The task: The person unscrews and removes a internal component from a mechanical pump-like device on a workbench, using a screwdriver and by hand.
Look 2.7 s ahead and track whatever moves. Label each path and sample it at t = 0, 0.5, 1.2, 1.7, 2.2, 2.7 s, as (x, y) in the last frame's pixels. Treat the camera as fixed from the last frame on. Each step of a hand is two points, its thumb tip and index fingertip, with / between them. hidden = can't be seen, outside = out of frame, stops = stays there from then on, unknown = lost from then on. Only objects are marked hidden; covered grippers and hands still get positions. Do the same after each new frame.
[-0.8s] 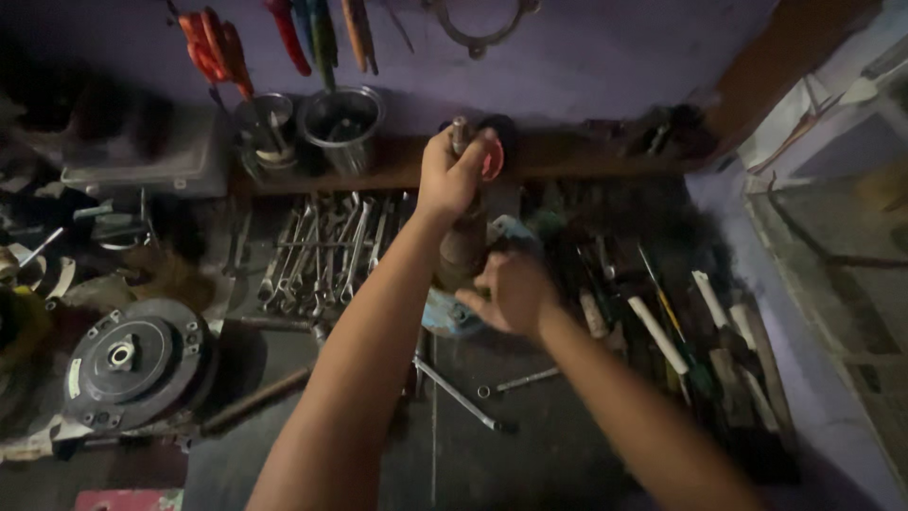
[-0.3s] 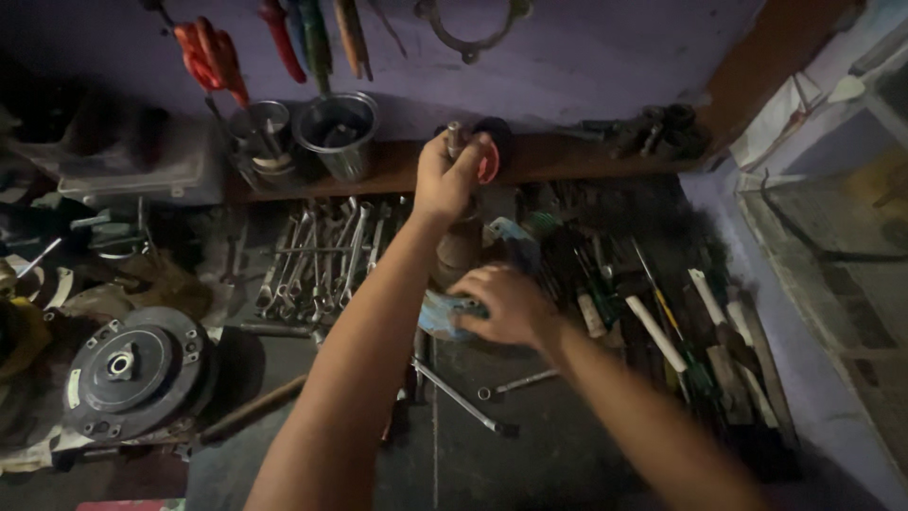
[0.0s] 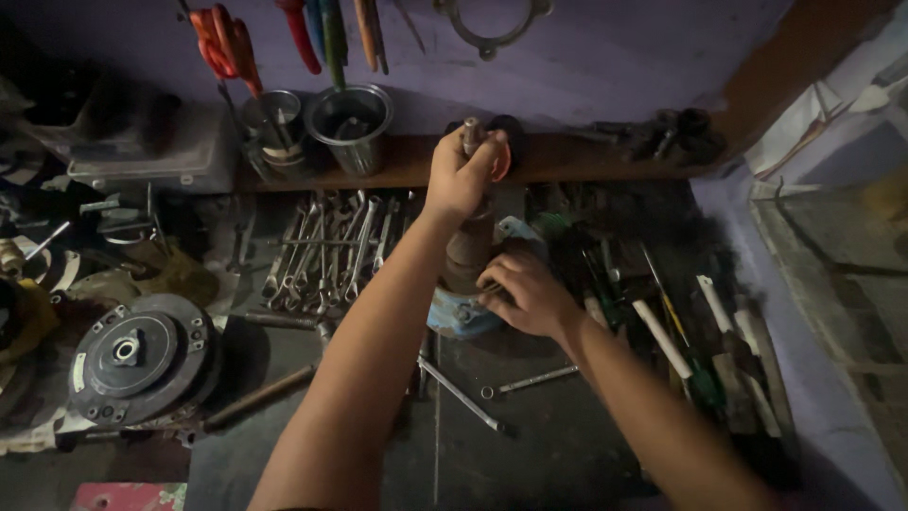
right hand: (483, 300)/(483, 283) (456, 297)/(458, 278) (475, 312)/(481, 290) (430, 314)/(453, 289) (430, 322)/(456, 290) (463, 325)/(478, 286)

